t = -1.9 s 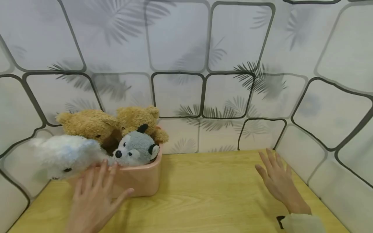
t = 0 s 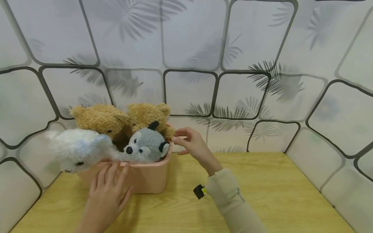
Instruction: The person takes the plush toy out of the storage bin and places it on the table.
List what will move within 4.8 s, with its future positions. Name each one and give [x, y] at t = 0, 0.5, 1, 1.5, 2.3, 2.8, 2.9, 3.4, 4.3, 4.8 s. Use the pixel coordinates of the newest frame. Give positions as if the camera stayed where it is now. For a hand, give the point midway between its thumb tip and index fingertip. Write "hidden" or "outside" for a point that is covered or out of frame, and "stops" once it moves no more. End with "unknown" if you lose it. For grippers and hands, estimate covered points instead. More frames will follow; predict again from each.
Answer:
grey and white husky plush: [146, 146] [147, 147] [146, 147] [143, 147] [149, 145] [152, 140] [153, 140] [157, 139] [159, 138] [169, 131]
right hand: [174, 136] [160, 137] [151, 137] [149, 139] [153, 132] [160, 126] [162, 126] [166, 125] [177, 122] [201, 115]

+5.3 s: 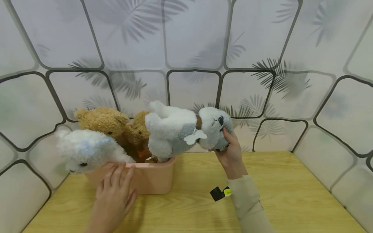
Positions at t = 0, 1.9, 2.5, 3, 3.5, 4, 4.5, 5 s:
grey and white husky plush: [188, 131] hidden [224, 131] [222, 132] [217, 133] [209, 136] [203, 144] [199, 146]

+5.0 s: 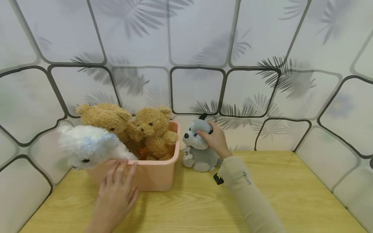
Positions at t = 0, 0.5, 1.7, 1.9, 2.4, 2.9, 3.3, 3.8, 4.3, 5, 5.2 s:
tan teddy bear: [156, 133] [156, 133] [156, 133] [156, 133] [155, 133] [153, 134] [152, 134] [147, 135] [147, 133] [150, 127] [155, 123]
right hand: [200, 127] [200, 125] [173, 119] [169, 121] [163, 123] [163, 123] [155, 131] [153, 142] [157, 142] [161, 136] [166, 131]

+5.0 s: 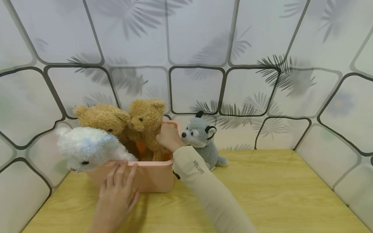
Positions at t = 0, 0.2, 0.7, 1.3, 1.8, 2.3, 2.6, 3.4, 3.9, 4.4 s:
tan teddy bear: [149, 127] [155, 124] [163, 121] [174, 120] [184, 118] [197, 118] [206, 115] [237, 113] [247, 117] [256, 121]
right hand: [161, 137] [166, 132] [169, 124] [181, 125] [191, 124] [205, 129] [213, 126] [242, 119] [252, 122] [261, 127]

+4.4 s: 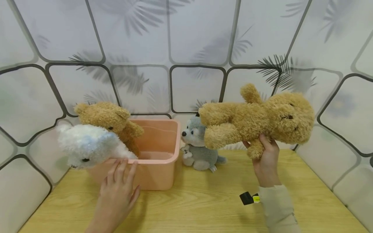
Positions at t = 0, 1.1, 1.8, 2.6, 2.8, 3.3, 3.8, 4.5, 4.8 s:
tan teddy bear: [256, 121] [269, 121] [268, 127] [257, 135] [251, 138] [244, 141] [238, 139] [236, 135] [237, 135]
right hand: [262, 127] [276, 132] [280, 135] [270, 136] [265, 138] [258, 139] [249, 135] [254, 132] [261, 126]

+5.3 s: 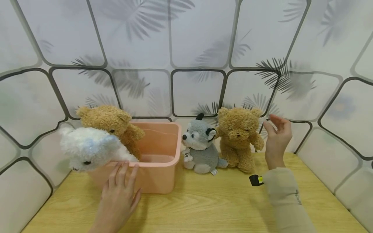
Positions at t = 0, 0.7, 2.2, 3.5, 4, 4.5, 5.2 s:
right hand: [267, 118] [223, 117] [152, 131] [134, 139] [123, 144] [122, 148] [123, 152]

